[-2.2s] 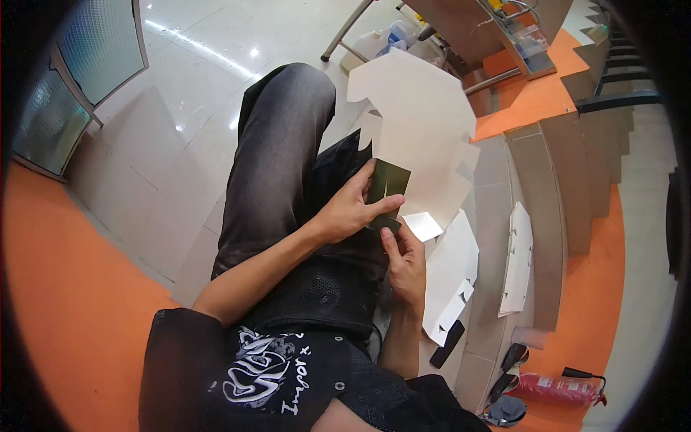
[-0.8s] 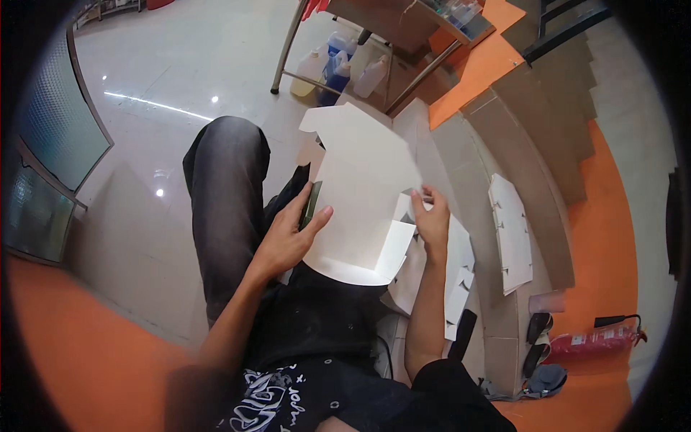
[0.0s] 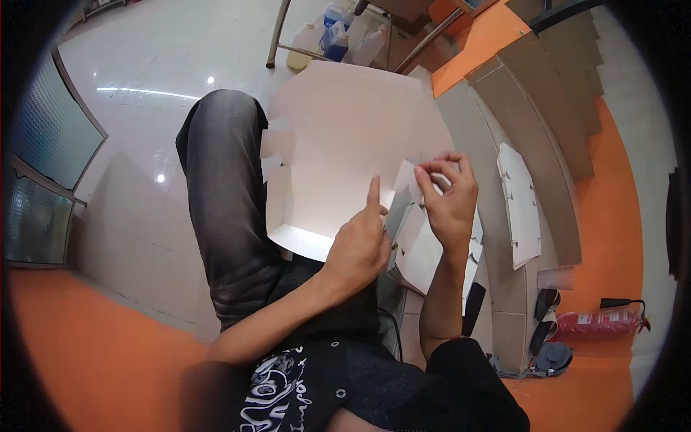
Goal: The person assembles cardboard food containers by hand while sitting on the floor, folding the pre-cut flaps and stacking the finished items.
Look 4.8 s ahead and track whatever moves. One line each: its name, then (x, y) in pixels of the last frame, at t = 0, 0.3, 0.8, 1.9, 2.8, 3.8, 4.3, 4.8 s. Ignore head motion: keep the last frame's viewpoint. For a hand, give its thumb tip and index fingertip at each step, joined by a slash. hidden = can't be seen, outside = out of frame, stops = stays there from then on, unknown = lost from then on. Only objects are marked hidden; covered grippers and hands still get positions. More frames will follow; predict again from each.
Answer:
red and green cardboard food container: (348, 167) (358, 170) (341, 177) (400, 166) (389, 153) (390, 186) (386, 135) (409, 87)
left hand: (394, 238)/(380, 189) (389, 248)/(391, 228) (387, 231)/(389, 216) (380, 248)/(370, 219) (373, 212)/(334, 165) (357, 212)/(333, 162) (336, 142)/(304, 106) (406, 45)/(372, 40)
right hand: (422, 169)/(422, 166) (420, 192)/(420, 193) (406, 206)/(409, 202) (436, 187)/(426, 188) (433, 185)/(432, 186) (354, 208)/(354, 193) (445, 156)/(442, 150) (468, 90)/(460, 87)

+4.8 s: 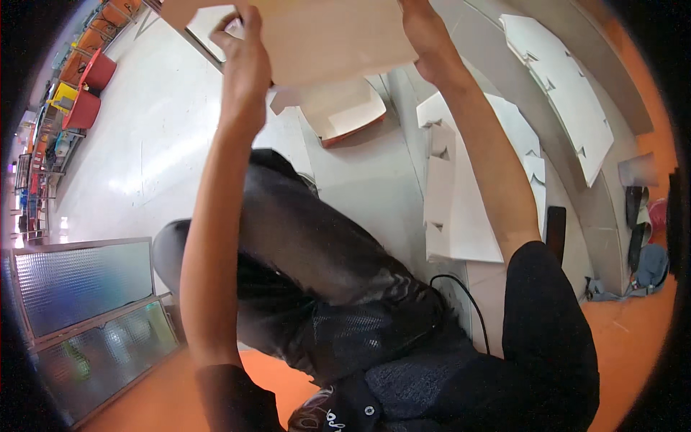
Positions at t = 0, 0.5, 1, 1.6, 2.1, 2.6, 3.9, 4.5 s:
red and green cardboard food container: (318, 35) (362, 36) (321, 69) (328, 78) (334, 77) (328, 80) (337, 70) (326, 75)
left hand: (249, 9)/(236, 27) (289, 110)/(289, 134) (308, 110)/(298, 106) (303, 119)/(296, 110) (306, 119)/(294, 105) (306, 119)/(294, 104) (313, 119)/(296, 101) (312, 121)/(297, 104)
right hand: outside (394, 38)/(389, 43) (356, 69)/(357, 61) (365, 68)/(365, 60) (368, 76)/(371, 62) (365, 70)/(368, 63) (300, 97)/(308, 94) (319, 123)/(336, 113)

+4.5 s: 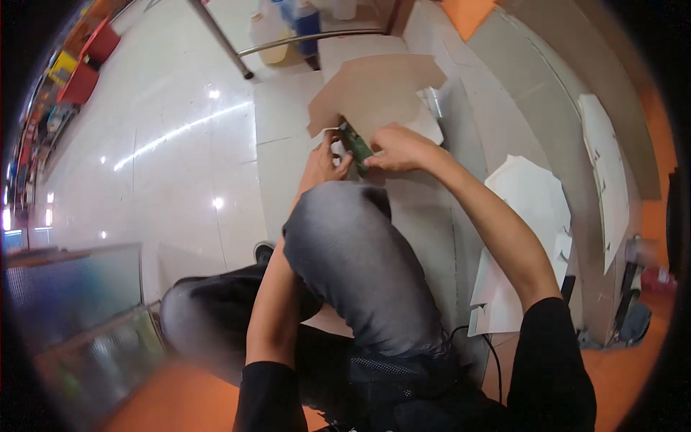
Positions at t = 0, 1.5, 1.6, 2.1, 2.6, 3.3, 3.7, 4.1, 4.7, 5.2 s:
left hand: (352, 155)/(337, 131) (355, 162)/(334, 132) (356, 161)/(336, 131) (351, 159)/(332, 121) (353, 161)/(333, 119) (347, 163)/(347, 149) (353, 171)/(346, 157) (358, 171)/(348, 157) (356, 171)/(349, 162) (351, 171)/(345, 162)
right hand: (366, 164)/(383, 153) (364, 170)/(365, 159) (364, 169)/(365, 157) (357, 160)/(366, 153) (358, 161)/(365, 159) (359, 161)/(365, 156) (357, 158)/(366, 155) (361, 156)/(370, 152) (356, 161)/(364, 154) (353, 159)/(363, 157)

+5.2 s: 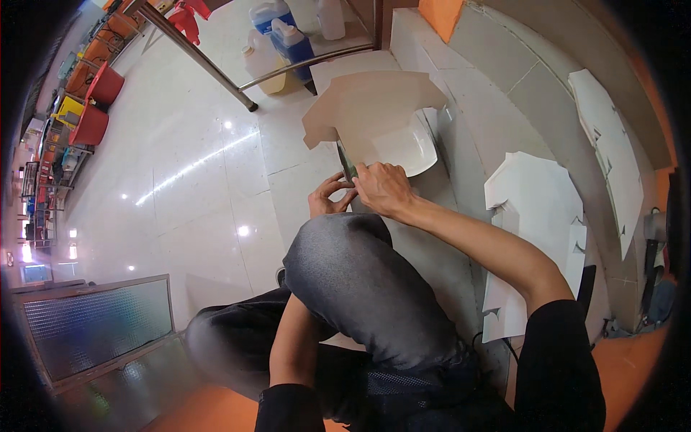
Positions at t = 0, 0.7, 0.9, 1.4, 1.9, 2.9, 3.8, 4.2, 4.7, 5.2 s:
red and green cardboard food container: (378, 119) (380, 124) (373, 127) (368, 140) (365, 148) (369, 149) (370, 146) (355, 148) (350, 148) (375, 144)
left hand: (357, 192)/(350, 184) (342, 175)/(339, 172) (345, 164)/(331, 151) (337, 150)/(326, 153) (325, 147)/(329, 148) (315, 150)/(326, 151) (320, 151)/(316, 148) (312, 150)/(315, 148) (314, 148)/(324, 154) (320, 182)/(313, 181)
right hand: (355, 181)/(365, 177) (359, 191)/(367, 183) (369, 170)/(379, 171) (405, 122)/(406, 131) (405, 129)/(401, 135) (406, 134)/(399, 141) (401, 131)/(393, 139) (397, 131)/(389, 135) (415, 125)/(418, 128) (556, 268)/(577, 253)

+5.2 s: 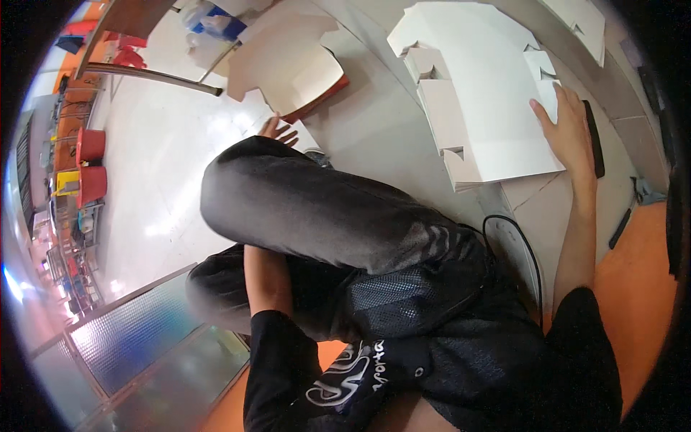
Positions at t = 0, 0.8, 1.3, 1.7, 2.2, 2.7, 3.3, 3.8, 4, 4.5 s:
die-cut cardboard container blank: (486, 92) (477, 81) (381, 88) (278, 84) (284, 93) (296, 112) (271, 136) (260, 117) (256, 111) (312, 98)
left hand: (265, 118)/(268, 124) (185, 181)/(195, 160) (283, 167)/(305, 141) (270, 179)/(275, 133) (258, 162)/(273, 134) (287, 178)/(282, 151) (317, 127)/(325, 98) (370, 128)/(377, 93) (398, 136)/(409, 111) (320, 184)/(305, 150)
right hand: (528, 99)/(549, 80) (548, 104)/(559, 88) (507, 87)/(495, 54) (407, 88)/(385, 42) (493, 135)/(469, 19) (439, 130)/(404, 85) (444, 189)/(411, 166) (430, 180)/(403, 148) (435, 168)/(416, 125) (504, 80)/(447, 53)

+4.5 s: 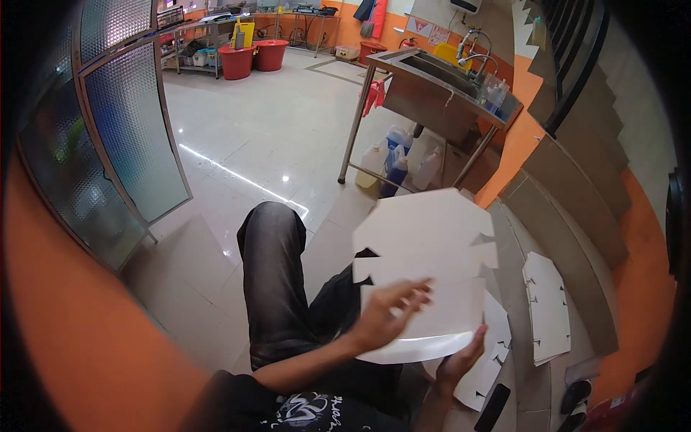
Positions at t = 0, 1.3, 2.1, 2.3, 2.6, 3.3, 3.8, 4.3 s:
die-cut cardboard container blank: (423, 272) (379, 248) (365, 239) (366, 249) (363, 246) (367, 242) (378, 238) (389, 239)
left hand: (417, 294)/(424, 282) (369, 272)/(380, 266) (379, 287)/(372, 273) (381, 288)/(372, 273) (373, 283)/(366, 270) (386, 298)/(374, 274) (389, 303)/(368, 268) (409, 330)/(388, 278)
right hand: (484, 328)/(474, 309) (409, 338)/(438, 305) (391, 315)/(391, 306) (397, 312)/(404, 300) (368, 346)/(371, 325) (397, 312)/(399, 302) (386, 310)/(394, 290) (375, 304)/(401, 275)

